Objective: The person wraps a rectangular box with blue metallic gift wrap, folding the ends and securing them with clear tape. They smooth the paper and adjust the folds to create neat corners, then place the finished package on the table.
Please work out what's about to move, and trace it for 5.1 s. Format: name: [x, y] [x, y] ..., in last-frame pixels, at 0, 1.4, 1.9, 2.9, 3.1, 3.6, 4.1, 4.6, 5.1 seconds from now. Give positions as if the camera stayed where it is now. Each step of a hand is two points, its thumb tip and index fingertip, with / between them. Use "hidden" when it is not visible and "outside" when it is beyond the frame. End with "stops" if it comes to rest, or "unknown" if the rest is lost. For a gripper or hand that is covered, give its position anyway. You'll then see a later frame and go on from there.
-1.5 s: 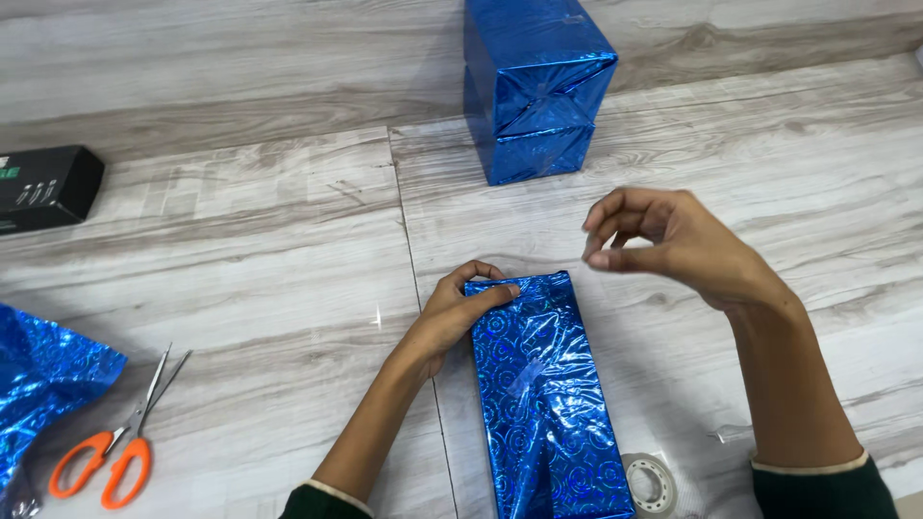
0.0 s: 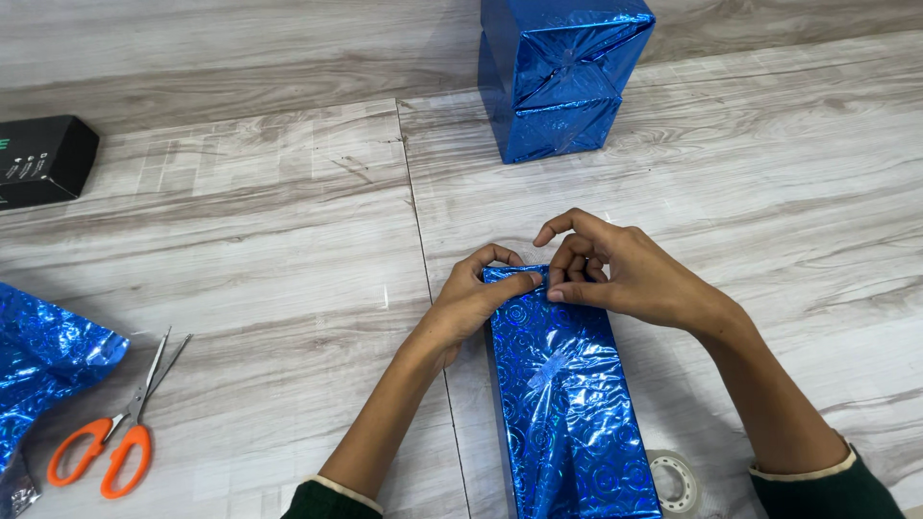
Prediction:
long box in blue metallic gift wrap: [568, 392] [566, 396] [566, 393] [563, 392] [544, 358] [469, 264] [469, 285] [456, 292] [457, 292]
small strip of clear tape: [548, 277] [540, 272] [546, 270] [547, 272] [511, 229] [405, 185] [449, 178] [456, 182] hidden
left hand: [539, 278]/[526, 274] [538, 277]/[526, 273] [536, 276]/[525, 272] [522, 273]/[507, 254] [469, 232]/[456, 221] [553, 365]/[545, 305] [454, 306]/[449, 271] [392, 311]/[394, 298] [388, 297]/[366, 236]
right hand: [551, 302]/[538, 247] [541, 269]/[550, 204] [552, 237]/[557, 203] [564, 250]/[559, 213] [566, 226]/[563, 197] [533, 258]/[538, 222] [535, 261]/[532, 231] [528, 309]/[505, 284] [522, 314]/[509, 290]

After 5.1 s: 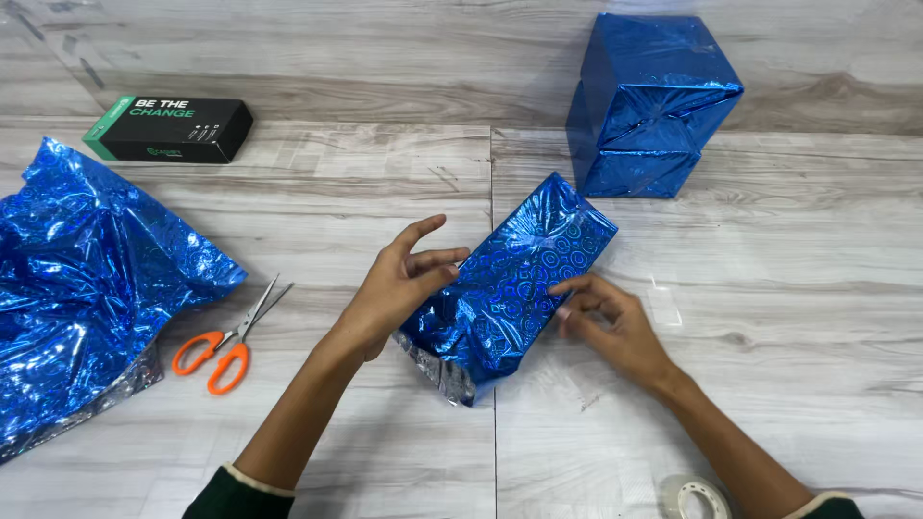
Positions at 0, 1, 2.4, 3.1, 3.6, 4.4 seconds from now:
long box in blue metallic gift wrap: [509, 285] [576, 279] [634, 208] [649, 223] [653, 231] [660, 225]
left hand: [453, 275]/[441, 222] [567, 239]/[542, 165] [665, 298]/[515, 134] [643, 220]/[499, 133] [633, 205]/[507, 136] [667, 211]/[514, 141]
right hand: [563, 318]/[555, 294] [599, 306]/[632, 230] [711, 213]/[737, 71] [696, 151]/[824, 16] [713, 311]/[872, 56] [655, 193]/[703, 87]

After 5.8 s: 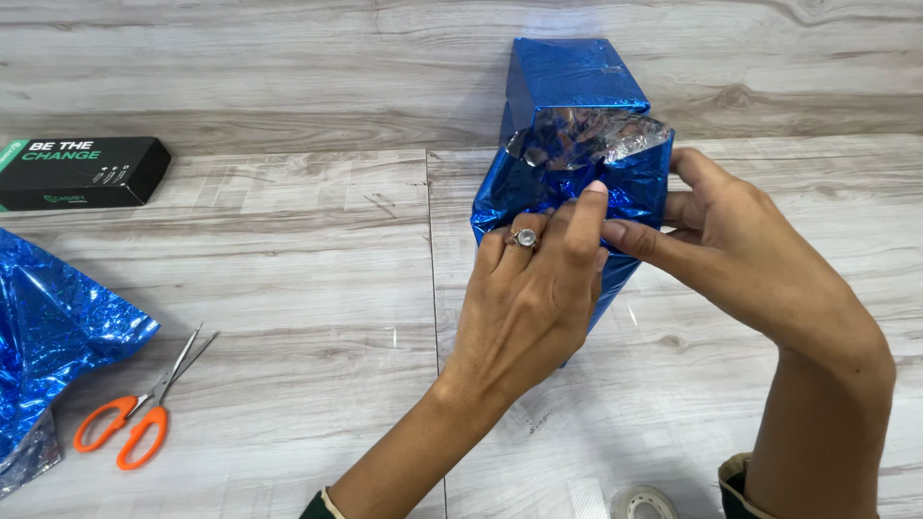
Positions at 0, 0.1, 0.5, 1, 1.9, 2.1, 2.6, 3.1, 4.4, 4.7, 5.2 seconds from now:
long box in blue metallic gift wrap: [584, 238] [583, 239] [574, 248] [587, 249] [588, 248] [584, 246] [584, 244] [576, 244] [565, 229] [540, 239] [556, 291]
left hand: [600, 248]/[595, 186] [592, 245]/[587, 183] [560, 245]/[564, 175] [561, 249]/[580, 193] [579, 266]/[586, 228] [590, 267]/[585, 234] [581, 264]/[579, 226] [580, 254]/[565, 222] [637, 272]/[570, 232] [596, 277]/[572, 229] [528, 218]/[542, 193]
right hand: [613, 225]/[618, 178] [618, 238]/[616, 211] [602, 279]/[590, 217] [645, 205]/[666, 116] [636, 173]/[658, 168] [640, 156]/[655, 170] [650, 231]/[676, 151] [644, 215]/[671, 129] [622, 223]/[616, 190] [604, 272]/[600, 218] [593, 279]/[580, 251]

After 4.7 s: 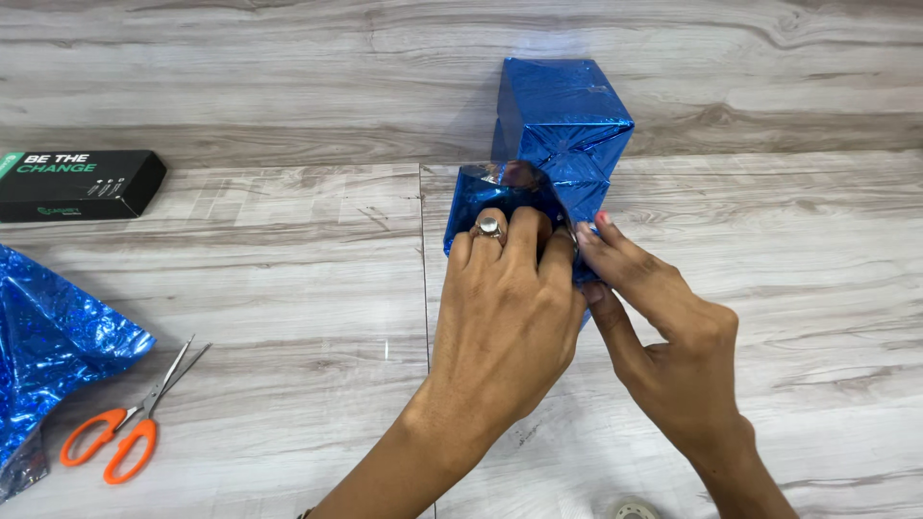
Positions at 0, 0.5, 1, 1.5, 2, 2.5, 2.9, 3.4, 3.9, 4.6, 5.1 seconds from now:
long box in blue metallic gift wrap: [526, 252] [543, 301] [527, 302] [529, 306] [528, 309] [530, 308] [530, 313] [518, 311] [515, 313] [539, 287] [540, 300]
left hand: [580, 288]/[557, 243] [515, 233]/[528, 208] [567, 256]/[457, 158] [540, 239]/[481, 153] [535, 260]/[549, 158] [531, 292]/[514, 229] [537, 319]/[523, 306] [458, 334]/[420, 263] [475, 247]/[482, 234] [503, 265]/[479, 208] [494, 251]/[463, 194]
right hand: [587, 283]/[582, 232] [578, 290]/[564, 263] [583, 297]/[564, 273] [585, 309]/[580, 300] [582, 300]/[576, 299] [579, 301]/[579, 292] [578, 320]/[560, 272] [568, 312]/[549, 271] [566, 315]/[550, 274] [687, 215]/[692, 189] [595, 257]/[600, 227]

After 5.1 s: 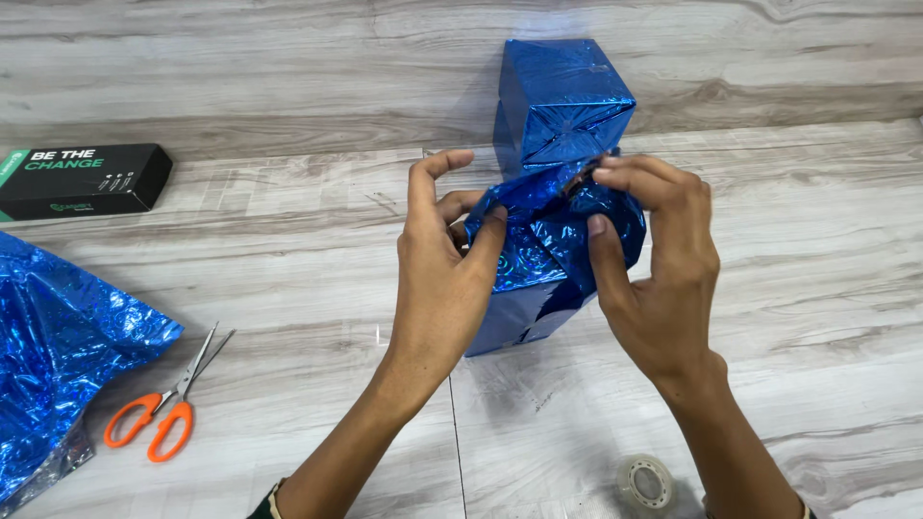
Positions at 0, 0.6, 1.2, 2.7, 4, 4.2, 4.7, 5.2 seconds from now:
long box in blue metallic gift wrap: [545, 259] [520, 250] [539, 237] [593, 276] [590, 284] [589, 280] [600, 304] [585, 281]
left hand: [499, 215]/[468, 162] [539, 303]/[444, 168] [551, 292]/[422, 206] [603, 274]/[478, 167] [585, 263]/[471, 180] [585, 260]/[471, 190] [588, 277]/[461, 192] [623, 358]/[615, 300]
right hand: [597, 215]/[602, 184] [577, 203]/[525, 166] [672, 117]/[703, 74] [669, 362]/[678, 371] [670, 216]/[682, 197] [712, 207]/[765, 167] [628, 259]/[712, 168] [629, 260]/[694, 165]

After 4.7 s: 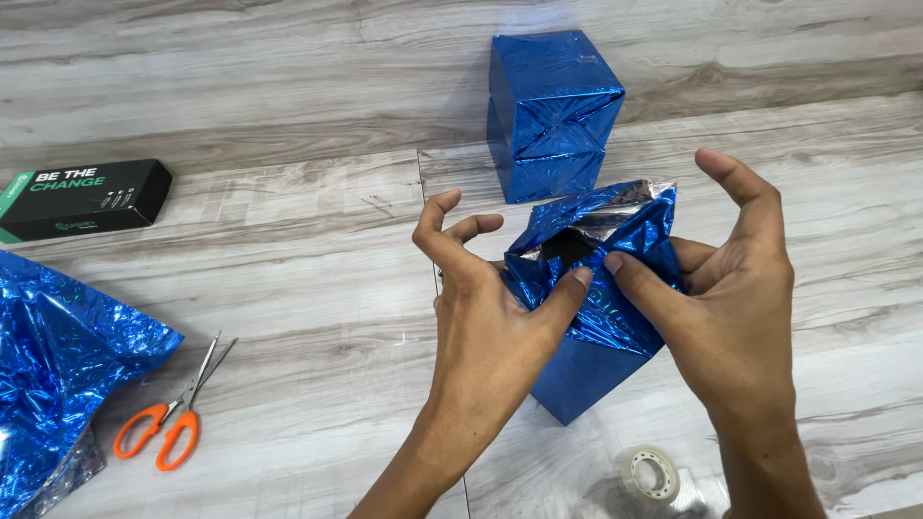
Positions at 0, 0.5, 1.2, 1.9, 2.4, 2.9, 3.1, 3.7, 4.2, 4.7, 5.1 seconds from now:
long box in blue metallic gift wrap: [594, 303] [578, 281] [582, 310] [566, 305] [551, 301] [549, 321] [557, 321] [551, 320] [548, 328] [555, 330] [557, 333]
left hand: [581, 276]/[451, 196] [620, 356]/[609, 299] [588, 349]/[593, 302] [588, 341]/[566, 287] [529, 282]/[523, 276] [566, 335]/[529, 272] [568, 389]/[550, 312] [536, 408]/[544, 323] [561, 310]/[558, 302] [571, 316]/[564, 294] [592, 327]/[584, 295]
right hand: [622, 256]/[703, 161] [622, 257]/[683, 159] [613, 269]/[668, 177] [643, 274]/[701, 202] [568, 353]/[641, 274] [565, 358]/[631, 298] [566, 354]/[628, 287] [559, 349]/[616, 263] [554, 347]/[632, 250] [578, 372]/[700, 212] [574, 366]/[707, 256]

